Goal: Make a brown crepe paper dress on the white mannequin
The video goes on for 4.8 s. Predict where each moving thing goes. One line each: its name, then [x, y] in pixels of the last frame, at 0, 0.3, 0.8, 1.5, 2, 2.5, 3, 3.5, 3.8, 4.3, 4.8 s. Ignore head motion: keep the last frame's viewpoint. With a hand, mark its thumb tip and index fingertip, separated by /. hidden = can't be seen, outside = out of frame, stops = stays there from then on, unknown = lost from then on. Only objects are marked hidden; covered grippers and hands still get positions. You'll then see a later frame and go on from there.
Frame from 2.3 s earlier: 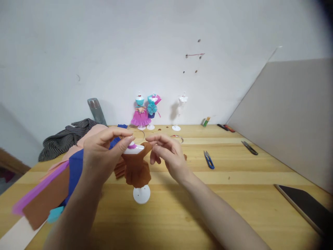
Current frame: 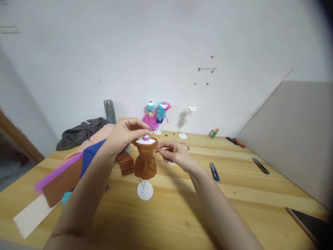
white mannequin with brown paper dress: [146, 161] [148, 159] [150, 148] [148, 149] [156, 142] stops
left hand: [150, 132]/[148, 130] [153, 130]/[152, 128] [137, 116]/[140, 116] [144, 133]/[145, 128] [133, 130]/[135, 132] [143, 129]/[145, 128] [146, 135]/[145, 137] [138, 128]/[137, 136] [134, 122]/[129, 139] [100, 109]/[117, 140] [99, 109]/[118, 139]
right hand: [158, 152]/[155, 151] [155, 179]/[149, 171] [144, 168]/[145, 165] [146, 169]/[146, 166] [150, 157]/[151, 156] [150, 157]/[152, 157] [149, 157]/[151, 156] [150, 159]/[151, 158] [150, 158]/[150, 159] [150, 160]/[150, 159] [151, 162]/[151, 161]

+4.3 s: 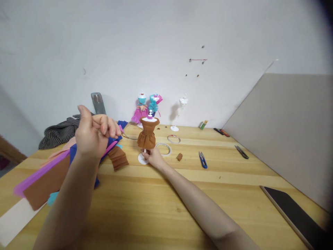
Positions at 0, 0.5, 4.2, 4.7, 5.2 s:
pleated brown crepe paper piece: [119, 158] [119, 158] [119, 158] [117, 159] [115, 171]
left hand: [80, 99]/[103, 134] [78, 99]/[104, 132] [62, 105]/[93, 140] [120, 170]/[119, 171] [113, 183]/[112, 187]

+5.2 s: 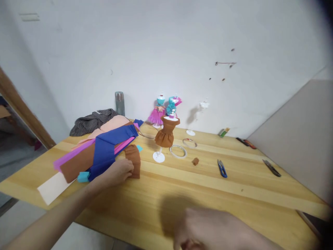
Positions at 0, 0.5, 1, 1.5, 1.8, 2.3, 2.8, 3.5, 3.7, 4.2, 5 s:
pleated brown crepe paper piece: [134, 161] [136, 161] [139, 166] [139, 167] [138, 168] [136, 182] [136, 179] [138, 165] [138, 165] [141, 168] [139, 165]
dark blue crepe paper sheet: [108, 146] [108, 146] [108, 146] [107, 152] [103, 146] [105, 155] [108, 161] [108, 161] [108, 146] [116, 153] [115, 156]
long brown crepe paper strip: [79, 163] [79, 163] [79, 163] [73, 161] [68, 141] [108, 135] stops
purple crepe paper strip: [72, 155] [72, 155] [72, 155] [70, 156] [77, 165] [76, 159] stops
teal crepe paper scrap: [139, 148] [139, 148] [139, 148] [139, 148] [139, 148] [139, 148] [132, 131] [121, 173] [119, 171] [128, 178] [128, 178]
left hand: [131, 173]/[129, 176] [138, 178]/[138, 182] [129, 153]/[127, 164] [110, 140]/[109, 133] [106, 127]/[106, 128] [130, 141]/[133, 135] [128, 132]/[128, 133] [119, 174]/[121, 175] [119, 172]/[122, 174] [125, 173]/[132, 164] [104, 173]/[106, 176]

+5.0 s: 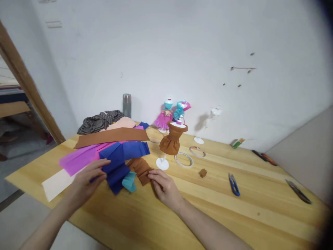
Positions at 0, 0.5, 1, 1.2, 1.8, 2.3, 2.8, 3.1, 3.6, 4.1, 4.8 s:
pleated brown crepe paper piece: [142, 170] [142, 170] [141, 170] [142, 170] [171, 165] [161, 187] [145, 171] [140, 165] [143, 167] [148, 168] [149, 171]
dark blue crepe paper sheet: [120, 158] [120, 158] [120, 158] [120, 158] [120, 158] [120, 158] [120, 158] [120, 158] [122, 155] [147, 156] [147, 156]
bright pink crepe paper sheet: [97, 153] [97, 153] [97, 153] [97, 153] [97, 153] [97, 153] [97, 153] [97, 153] [106, 150] [120, 150] [119, 155]
small folded teal paper scrap: [86, 176] [86, 176] [86, 176] [86, 176] [86, 176] [86, 176] [87, 177] [81, 161] [122, 184] stops
left hand: [105, 175]/[107, 178] [69, 168]/[65, 172] [76, 164]/[74, 165] [117, 173]/[120, 168] [179, 153]/[173, 154] [152, 176]/[155, 176] [86, 177]/[89, 177] [90, 161]/[90, 165] [108, 158]/[109, 150] [115, 156]/[117, 154] [130, 174]/[130, 177]
right hand: [155, 181]/[146, 177] [153, 184]/[144, 181] [153, 182]/[144, 178] [151, 180]/[147, 182] [186, 153]/[184, 144] [161, 179]/[155, 173] [140, 191]/[136, 170] [139, 189]/[131, 176] [144, 184]/[136, 179] [134, 208]/[126, 189] [138, 203]/[127, 190]

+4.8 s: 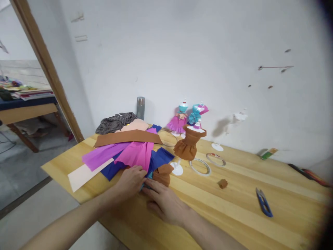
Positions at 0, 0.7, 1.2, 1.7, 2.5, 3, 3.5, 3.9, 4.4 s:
long brown crepe paper strip: [129, 137] [130, 121] [131, 126] [132, 128] [122, 121] [110, 112] [132, 145] [125, 153] [151, 152]
purple crepe paper strip: [103, 155] [103, 155] [103, 155] [103, 155] [103, 155] [103, 155] [103, 155] [110, 157] [118, 160]
bright pink crepe paper sheet: [136, 155] [141, 158] [141, 158] [141, 158] [141, 158] [141, 158] [141, 158] [141, 158] [152, 171]
peach crepe paper sheet: [135, 126] [127, 132] [130, 134] [132, 129] [129, 127] [122, 119] [120, 141] [129, 137] [141, 151]
cream crepe paper strip: [84, 175] [84, 175] [84, 175] [84, 175] [84, 175] [84, 175] [84, 175] [84, 175] [98, 164]
long dark blue crepe paper strip: [112, 169] [112, 169] [112, 169] [112, 169] [112, 169] [112, 169] [112, 169] [112, 169] [142, 139]
left hand: [144, 175]/[144, 178] [124, 119]/[121, 120] [125, 132]/[124, 127] [129, 132]/[128, 128] [125, 120]/[124, 119] [124, 111]/[119, 112] [142, 150]/[136, 148] [124, 140]/[123, 137] [141, 159]/[142, 158]
right hand: [151, 204]/[140, 190] [156, 189]/[146, 185] [156, 191]/[146, 187] [156, 191]/[146, 187] stops

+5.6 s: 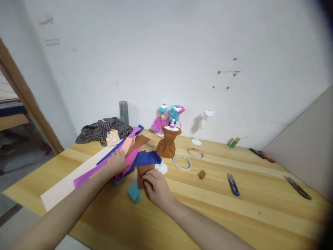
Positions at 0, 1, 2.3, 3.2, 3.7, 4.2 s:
pleated brown crepe paper piece: [144, 174] [146, 176] hidden [150, 166] stops
dark blue crepe paper sheet: [146, 159] [146, 159] [125, 144] [140, 153] stops
long brown crepe paper strip: [134, 144] [129, 146] [94, 151] stops
purple crepe paper strip: [99, 169] [96, 167] [66, 168] stops
bright pink crepe paper sheet: [131, 159] [128, 155] [109, 141] [116, 155] stops
peach crepe paper sheet: [125, 147] [120, 147] [115, 138] stops
cream crepe paper strip: [70, 181] [70, 182] [65, 187] stops
long dark blue crepe paper strip: [116, 149] [115, 148] [93, 181] stops
left hand: [129, 163]/[123, 154] [125, 155]/[121, 151] [123, 147]/[124, 149] [151, 166]/[150, 168] [152, 163]/[154, 166] [149, 159]/[155, 164]
right hand: [147, 181]/[143, 183] [161, 159]/[163, 165] [166, 162]/[166, 164] [162, 161]/[166, 169] [157, 169]/[159, 171] [160, 168]/[156, 162]

